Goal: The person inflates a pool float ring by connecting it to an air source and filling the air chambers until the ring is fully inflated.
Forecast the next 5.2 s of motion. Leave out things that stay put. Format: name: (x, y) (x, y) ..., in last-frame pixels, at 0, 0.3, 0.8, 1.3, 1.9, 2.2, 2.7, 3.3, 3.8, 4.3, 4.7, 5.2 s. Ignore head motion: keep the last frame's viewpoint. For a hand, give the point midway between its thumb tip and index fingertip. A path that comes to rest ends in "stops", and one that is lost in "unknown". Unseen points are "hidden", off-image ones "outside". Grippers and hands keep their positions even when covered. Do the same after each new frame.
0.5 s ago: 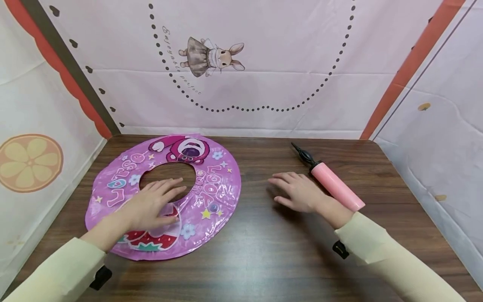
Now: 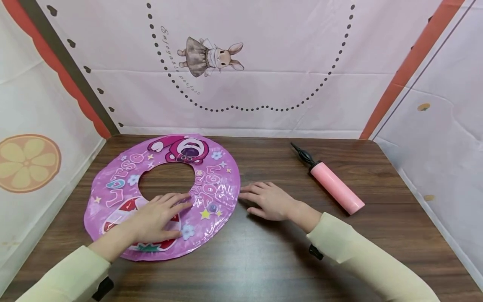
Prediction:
purple inflatable swim ring: (164, 193) (165, 193) (176, 194) (186, 195) stops
left hand: (185, 221) (189, 221) (204, 219) (218, 217) (224, 210) (227, 200) (235, 198) (242, 197) stops
right hand: (239, 204) (233, 209) (246, 203) (256, 195) (256, 193) (245, 195) (242, 197) (245, 195) (246, 196) (247, 196) (248, 196) (251, 195)

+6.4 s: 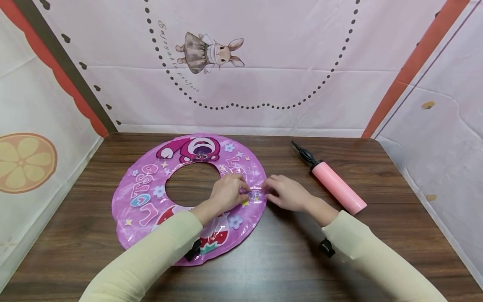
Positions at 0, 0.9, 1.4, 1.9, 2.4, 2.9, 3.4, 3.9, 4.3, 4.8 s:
pink hand air pump with black nozzle: (331, 180) (330, 180) (330, 180) (326, 177) (313, 180) (306, 194) (303, 192) (300, 186) stops
left hand: (247, 196) (247, 194) (247, 191) (246, 191) (244, 189) (243, 188) stops
right hand: (261, 193) (323, 172) (331, 183) (331, 183) (322, 185) (317, 198) (317, 195) (313, 186) stops

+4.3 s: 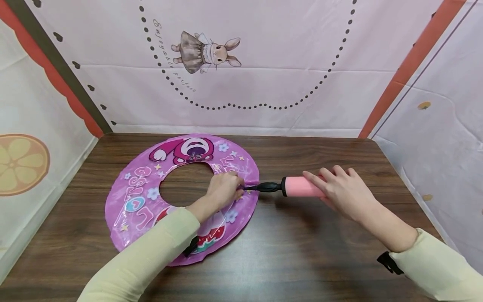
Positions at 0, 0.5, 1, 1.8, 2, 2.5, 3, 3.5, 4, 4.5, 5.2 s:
pink hand air pump with black nozzle: (298, 186) (298, 186) (297, 182) (293, 177) (292, 179) (289, 176) (291, 178) stops
left hand: (240, 190) (238, 188) (238, 189) (235, 188) (236, 187) (235, 188) (235, 188) (237, 188) (240, 190) (254, 184) (265, 184)
right hand: (311, 186) (311, 186) (309, 182) (305, 175) (304, 177) (302, 171) (300, 177) (300, 174) (302, 175) stops

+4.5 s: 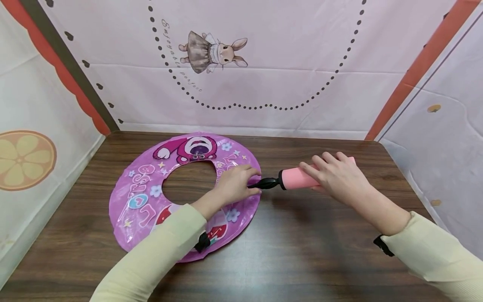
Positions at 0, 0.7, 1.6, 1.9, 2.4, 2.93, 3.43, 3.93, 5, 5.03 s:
pink hand air pump with black nozzle: (296, 178) (297, 179) (348, 170) (311, 178) (302, 180) (324, 174) (299, 178) hidden (334, 172) (326, 175)
left hand: (258, 185) (268, 185) stops
right hand: (306, 177) (308, 177) (373, 164) (331, 172) (317, 176) (352, 165) (316, 174) unknown

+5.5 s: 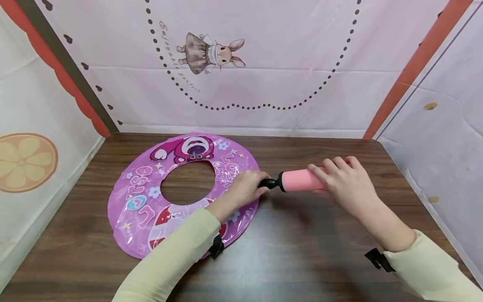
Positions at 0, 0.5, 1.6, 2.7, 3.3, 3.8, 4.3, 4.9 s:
pink hand air pump with black nozzle: (297, 180) (346, 171) hidden (342, 172) (300, 181) (339, 172) (297, 180) (329, 177)
right hand: (312, 177) (373, 170) unknown

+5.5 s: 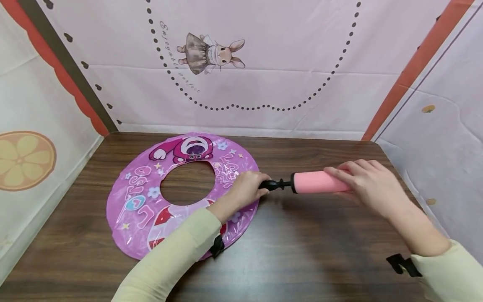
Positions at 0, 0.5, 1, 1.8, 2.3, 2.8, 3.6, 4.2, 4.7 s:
pink hand air pump with black nozzle: (308, 182) (317, 179) (301, 182) (300, 181) (319, 177) (299, 178) (336, 171) (294, 178) (342, 169)
right hand: (327, 181) (341, 177) (318, 181) (315, 181) (342, 176) (321, 174) (353, 171) (312, 176) (367, 170)

